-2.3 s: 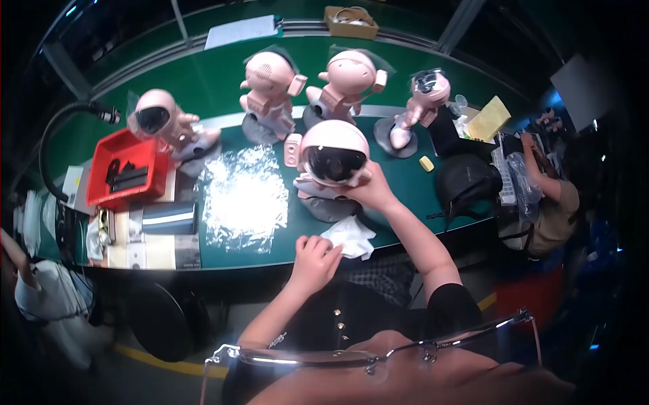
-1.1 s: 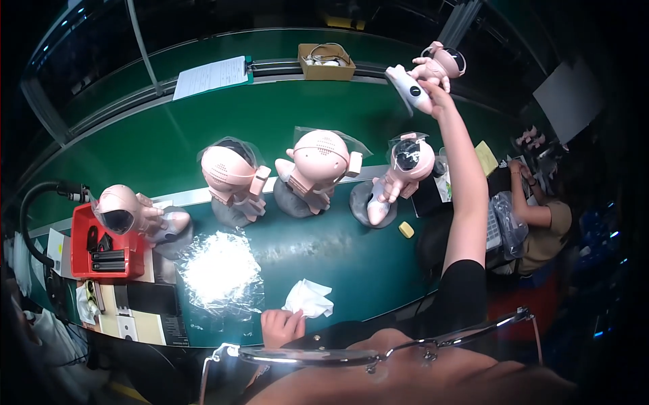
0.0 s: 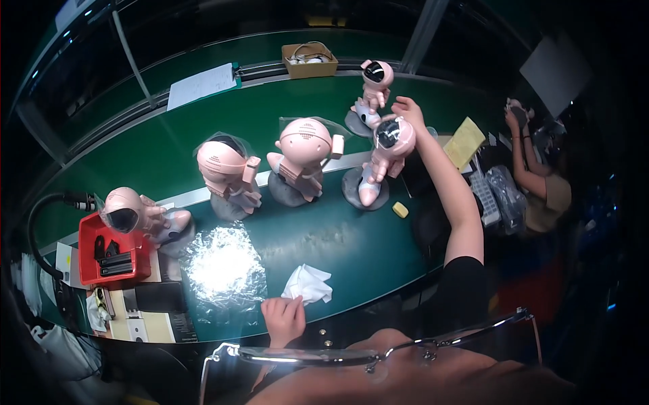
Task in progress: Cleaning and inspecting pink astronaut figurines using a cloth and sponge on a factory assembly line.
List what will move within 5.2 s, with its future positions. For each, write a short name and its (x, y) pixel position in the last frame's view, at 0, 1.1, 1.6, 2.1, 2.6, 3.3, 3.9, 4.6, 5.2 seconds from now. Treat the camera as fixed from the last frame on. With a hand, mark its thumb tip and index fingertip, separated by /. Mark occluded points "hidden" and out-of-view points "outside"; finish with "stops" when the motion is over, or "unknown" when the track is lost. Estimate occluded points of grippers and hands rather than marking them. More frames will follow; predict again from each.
pink astronaut figurine: (380, 162) (365, 204) (345, 250) (343, 265) (334, 258) (354, 220) (348, 237) (366, 238) (372, 271)
white cloth: (307, 285) (307, 285) (307, 285) (307, 285) (307, 285) (271, 276) (366, 204) (281, 252) (268, 256)
clear plastic film: (389, 133) (368, 172) (334, 283) (305, 282) (228, 265) hidden hidden hidden hidden
left hand: (301, 305)/(301, 298) (352, 270)/(315, 233) (334, 265)/(305, 228) (291, 256)/(296, 236) (208, 261)/(214, 243) (272, 281)/(269, 266) (348, 239)/(380, 229) (268, 257)/(278, 226) (298, 292)/(298, 271)
right hand: (391, 106)/(396, 98) (353, 210)/(376, 185) (329, 255)/(360, 219) (330, 261)/(360, 238) (325, 265)/(353, 237) (346, 234)/(360, 199) (340, 241)/(350, 205) (373, 236)/(344, 215) (387, 279)/(343, 229)

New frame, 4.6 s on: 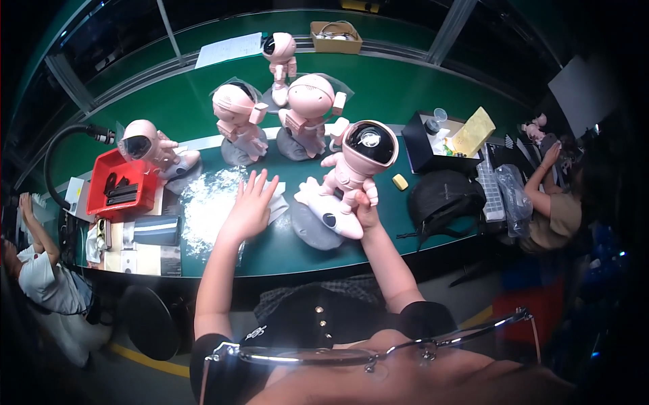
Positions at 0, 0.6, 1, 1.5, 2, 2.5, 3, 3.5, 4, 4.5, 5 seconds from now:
pink astronaut figurine: (347, 182) (342, 205) (338, 192) (327, 197) (328, 189) (333, 187) stops
white cloth: (274, 200) (260, 200) (260, 200) (260, 200) (267, 198) (298, 187) (336, 257) (364, 200) (370, 213) (376, 226) (331, 251)
left hand: (263, 207)/(276, 178) (283, 241)/(287, 221) (276, 243)/(283, 226) (272, 239)/(279, 225) (267, 215)/(275, 201) (307, 213)/(306, 188) (329, 268)/(333, 254) (320, 252)/(313, 223) (324, 269)/(324, 247) (312, 262)/(312, 238) (308, 248)/(302, 220)
right hand: (359, 191)/(336, 170) (364, 230)/(331, 179) (378, 188)/(332, 175) (369, 195)/(336, 181) (351, 191)/(341, 207) (328, 207)/(346, 175) (337, 259)/(338, 243) (343, 220)/(337, 207) (347, 225)/(338, 214) (387, 225)/(383, 213) (343, 258)/(335, 251)

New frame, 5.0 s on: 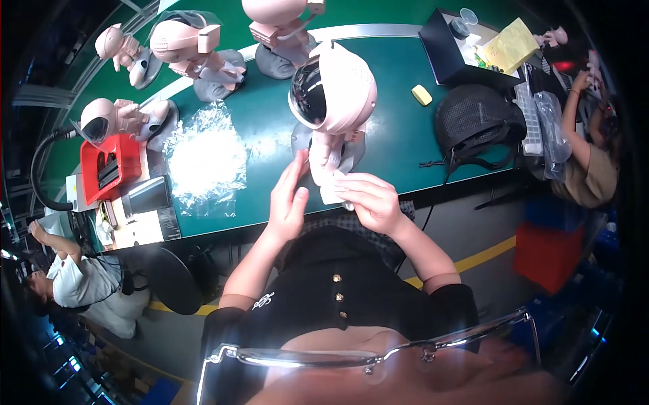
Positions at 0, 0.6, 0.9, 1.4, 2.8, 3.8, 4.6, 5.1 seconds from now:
pink astronaut figurine: (330, 119) (330, 119) (330, 119) (330, 119) (307, 110) (327, 108) (316, 112) (282, 143)
white cloth: (336, 189) (361, 159) (403, 162) (401, 165) (331, 124) (398, 95) (398, 95) (374, 106)
left hand: (308, 187)/(299, 151) (292, 184)/(287, 144) (245, 205)/(247, 162) (255, 234)/(246, 183) (276, 122)/(281, 99) (299, 125)/(302, 107) (314, 122)/(310, 104) (251, 110)/(303, 74)
right hand: (353, 193)/(343, 186) (380, 164)/(367, 150) (418, 154)/(430, 139) (405, 152)/(408, 134) (336, 147)/(333, 135) (311, 114)/(343, 53) (354, 119)/(381, 46) (390, 125)/(386, 117)

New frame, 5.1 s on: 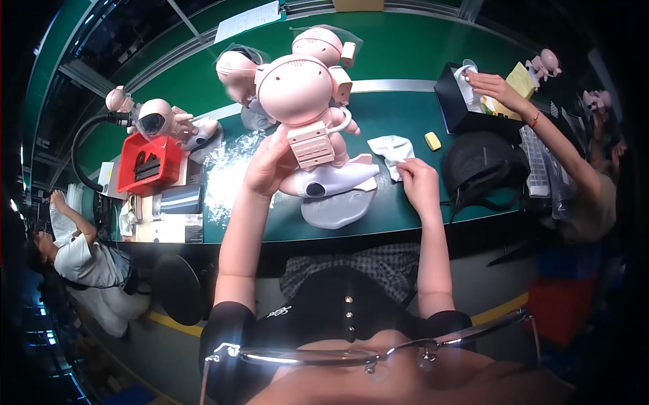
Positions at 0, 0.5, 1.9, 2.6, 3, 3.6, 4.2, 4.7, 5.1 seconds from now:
pink astronaut figurine: (314, 137) (319, 138) (395, 67) (358, 12) (278, 22) stops
pink astronaut figurine: (322, 56) (322, 56) (322, 56) (322, 56) (320, 74) (316, 109) (338, 148) (350, 153) (346, 152)
white cloth: (391, 153) (405, 141) (405, 141) (405, 141) (405, 141) (405, 141) (405, 141) (404, 136) (396, 152)
clear plastic film: (326, 31) (326, 31) (326, 31) (326, 31) (327, 36) (302, 60) (251, 117) (228, 162) hidden
left hand: (292, 131)/(333, 114) (285, 126)/(334, 117) (362, 186)/(350, 144) (359, 187)/(361, 167) (362, 188)/(364, 170) (319, 156)/(276, 125) (246, 129)/(268, 111) (278, 184)/(236, 151) (334, 178)/(312, 93)
right hand: (404, 170)/(401, 163) (398, 172)/(394, 160) (413, 98)/(448, 86) (369, 29)/(393, 17) (366, 77)/(370, 54) (338, 132)/(323, 97) (356, 146)/(347, 136) (408, 147)/(412, 132) (399, 155)/(407, 158)

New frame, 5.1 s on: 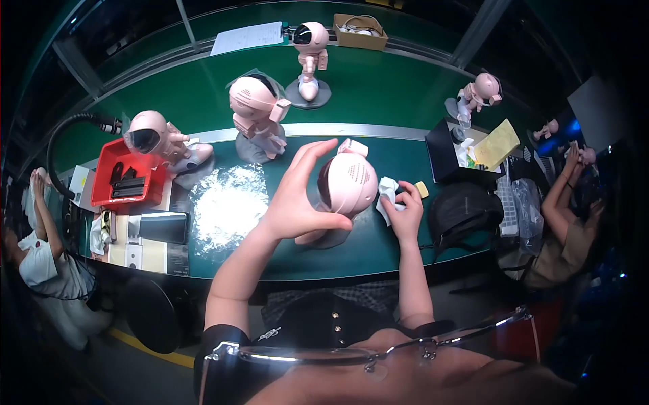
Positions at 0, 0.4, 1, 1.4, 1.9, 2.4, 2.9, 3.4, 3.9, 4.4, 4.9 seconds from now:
pink astronaut figurine: (340, 194) (324, 206) (321, 203) (327, 198) (332, 199) (332, 198) (335, 197) (337, 196) (342, 195) (344, 195) (349, 192)
white cloth: (388, 197) (415, 169) (422, 184) (425, 206) (427, 166) (422, 195) (426, 207) (414, 217) (423, 216) (410, 211) (397, 203)
small yellow sponge: (421, 189) (421, 189) (421, 189) (420, 186) (389, 182) (370, 189) (366, 182) (373, 192) (372, 179) (374, 190) (410, 170)
left hand: (350, 230)/(331, 141) (339, 227)/(347, 165) (338, 226)/(343, 163) (347, 223)/(350, 164) (360, 208)/(352, 154) (361, 209)/(351, 158) (361, 207)/(353, 155) (362, 209)/(358, 155) (361, 206)/(361, 153) (363, 208)/(361, 153) (368, 218)/(355, 143)
right hand: (388, 199)/(396, 202) (396, 191)/(402, 183) (406, 202)/(402, 189) (417, 207)/(421, 193) (393, 193)/(400, 180) (379, 202)/(383, 186) (377, 197)/(381, 185) (380, 203)/(384, 190) (382, 195)/(383, 181) (384, 202)/(384, 186) (410, 180)/(414, 169)

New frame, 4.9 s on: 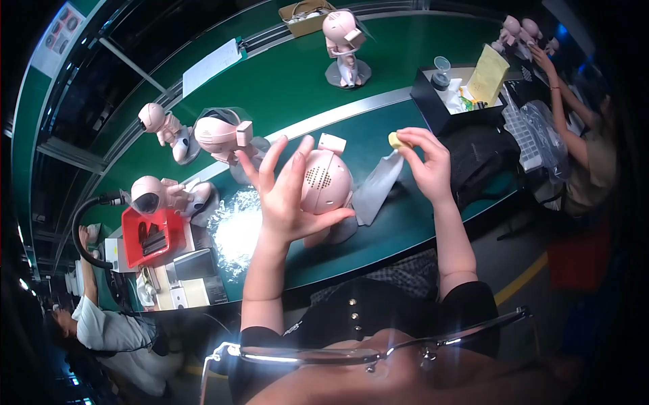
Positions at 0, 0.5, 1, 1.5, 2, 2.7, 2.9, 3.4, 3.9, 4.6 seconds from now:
pink astronaut figurine: (345, 49) (345, 49) (345, 49) (345, 49) (345, 49) (273, 77) (271, 76) (289, 81) (317, 118) (309, 116)
white cloth: (376, 188) (382, 190) (333, 162) (407, 183) (358, 203) (384, 188) (385, 186) (384, 187) (386, 185) (377, 179)
small yellow sponge: (396, 140) (391, 156) stops
left hand: (356, 209)/(305, 147) (343, 225)/(308, 174) (343, 212)/(318, 175) (332, 225)/(327, 197) (329, 222)/(321, 197) (283, 60)/(250, 31) (283, 53)/(255, 46) (278, 78)/(284, 44) (282, 114)/(324, 85) (324, 227)/(290, 161)
right hand: (400, 150)/(400, 138) (391, 193)/(398, 184) (360, 202)/(343, 194) (421, 165)/(412, 158) (376, 209)/(367, 204) (391, 189)/(387, 183) (390, 191)/(386, 185) (391, 190)/(387, 184) (394, 183)/(389, 178) (393, 181)/(386, 174)

